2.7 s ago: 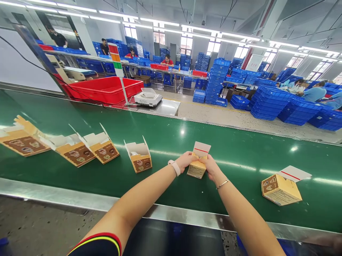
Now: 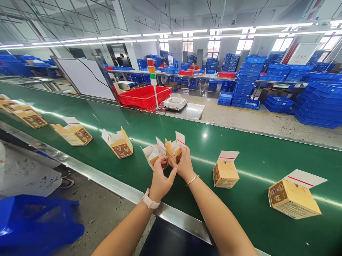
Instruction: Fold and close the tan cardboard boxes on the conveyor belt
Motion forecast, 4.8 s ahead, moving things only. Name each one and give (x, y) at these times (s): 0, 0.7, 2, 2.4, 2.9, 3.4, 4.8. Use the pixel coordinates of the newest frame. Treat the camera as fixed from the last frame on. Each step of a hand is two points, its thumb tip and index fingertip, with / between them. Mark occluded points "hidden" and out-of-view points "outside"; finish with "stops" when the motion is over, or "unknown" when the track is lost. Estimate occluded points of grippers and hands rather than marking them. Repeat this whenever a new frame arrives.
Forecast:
tan cardboard box: (174, 151) (205, 186) (245, 200) stops
tan cardboard box: (155, 156) (155, 156) (190, 169) (200, 175) (211, 182) (222, 186) (295, 215)
tan cardboard box: (120, 145) (120, 145) (120, 145) (120, 145) (120, 145) (120, 145) (191, 170)
left hand: (174, 167)/(166, 157) (201, 178)/(198, 171) (186, 169)/(192, 164) (198, 172)/(199, 180) (209, 174)/(206, 164) (196, 173)/(191, 166) (189, 164)/(183, 156)
right hand: (170, 161)/(178, 145) (207, 180)/(210, 175) (184, 178)/(184, 169) (196, 177)/(198, 166) (211, 176)/(219, 172) (225, 177)/(233, 174) (195, 165)/(198, 163)

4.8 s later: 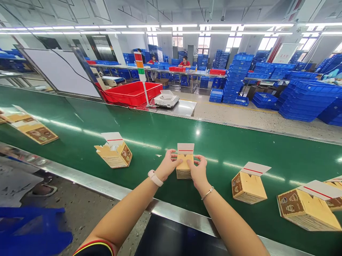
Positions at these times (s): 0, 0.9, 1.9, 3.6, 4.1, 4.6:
tan cardboard box: (185, 165) (282, 184) stops
tan cardboard box: (115, 154) (142, 158) (168, 166) (206, 157) stops
left hand: (183, 160)/(177, 152) (147, 160)/(132, 154) (164, 157)/(163, 155) (191, 165)/(178, 177) (190, 169)/(180, 178) (191, 156)/(190, 164)
right hand: (188, 160)/(192, 158) (150, 172)/(152, 156) (169, 158)/(173, 156) unknown

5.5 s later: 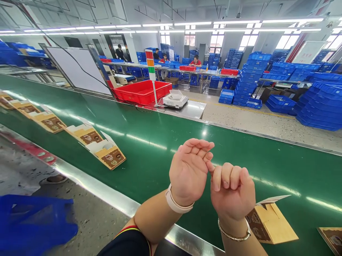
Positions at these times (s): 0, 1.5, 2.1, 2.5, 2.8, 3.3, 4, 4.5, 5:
tan cardboard box: (108, 154) (108, 154) (108, 154) (108, 154) (108, 154) (108, 154) (108, 154) (192, 188) (203, 192)
left hand: (183, 141)/(198, 143) (174, 143)/(188, 162) (178, 145)/(187, 165) (180, 149)/(188, 166) (182, 151)/(187, 166) (181, 152)/(188, 170) (132, 179)/(137, 167) (189, 183)/(186, 189) (208, 186)/(205, 173)
right hand: (242, 167)/(234, 191) (223, 188)/(212, 203) (216, 187)/(211, 202) (216, 185)/(212, 202) (216, 186)/(212, 203) (215, 188)/(213, 205) (204, 220)/(201, 223) (193, 189)/(190, 193) (210, 184)/(215, 176)

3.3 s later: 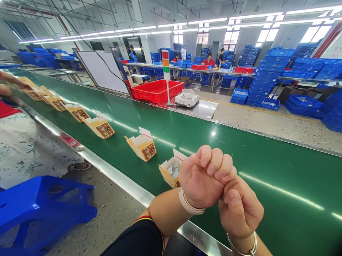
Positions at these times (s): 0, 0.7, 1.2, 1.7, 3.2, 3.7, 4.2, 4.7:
tan cardboard box: (172, 171) (172, 171) (204, 187) (214, 193) (257, 215) stops
tan cardboard box: (143, 146) (143, 146) (143, 146) (143, 146) (195, 177) outside stops
left hand: (199, 151)/(203, 169) (148, 173)/(152, 162) (200, 183)/(196, 188) (219, 188)/(216, 175) (193, 162)/(189, 155) (227, 154)/(226, 171) (241, 188)/(241, 184) (252, 203)/(249, 188)
right hand: (230, 190)/(227, 207) (215, 221)/(211, 224) (203, 189)/(200, 192) (220, 186)/(226, 179) (201, 163)/(208, 162) (324, 202)/(275, 172) (303, 182)/(263, 173) (305, 180)/(264, 175)

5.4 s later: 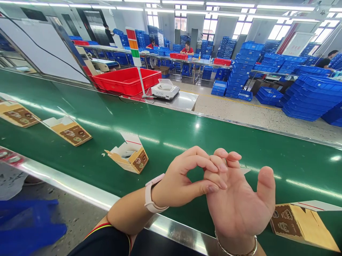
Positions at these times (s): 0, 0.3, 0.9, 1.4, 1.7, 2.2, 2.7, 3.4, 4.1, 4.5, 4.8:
tan cardboard box: (130, 156) (130, 156) (130, 156) (130, 156) (130, 156) (130, 156) (130, 156) (207, 181) (238, 195) stops
tan cardboard box: (69, 131) (69, 131) (69, 131) (69, 131) (69, 131) (69, 131) (69, 131) (69, 131) (69, 131) (163, 167) (172, 173)
left hand: (223, 187)/(219, 174) (221, 185)/(218, 173) (217, 176)/(220, 184) (217, 181)/(219, 187) (216, 181)/(217, 186) (219, 185)/(221, 191) (169, 170)/(174, 167) (203, 172)/(198, 162) (142, 150)/(101, 142) (171, 169)/(156, 157) (174, 179)/(170, 164)
right hand: (270, 162)/(239, 161) (277, 162)/(241, 160) outside/(269, 154) (339, 167)/(266, 150) (340, 167)/(265, 152) (304, 156)/(255, 156) (211, 189)/(211, 175) (209, 172)/(216, 170) (227, 214)/(241, 210) (169, 186)/(169, 164) (170, 181)/(167, 173)

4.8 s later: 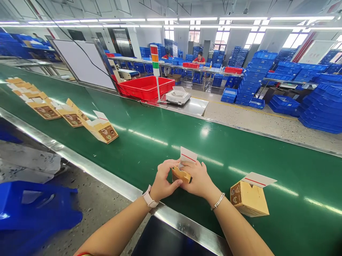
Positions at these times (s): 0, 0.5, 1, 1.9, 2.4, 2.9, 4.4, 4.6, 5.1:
tan cardboard box: (183, 171) (197, 175) (206, 180) (234, 194) stops
left hand: (182, 179)/(179, 165) (189, 171)/(192, 177) (206, 179)/(199, 163) (199, 176)/(200, 177) (196, 176)/(194, 176) (214, 166)/(212, 167) (230, 186)/(230, 189) (232, 187)/(229, 191) (210, 173)/(191, 181)
right hand: (178, 181)/(176, 173) (196, 180)/(190, 177) (208, 176)/(211, 169) unknown

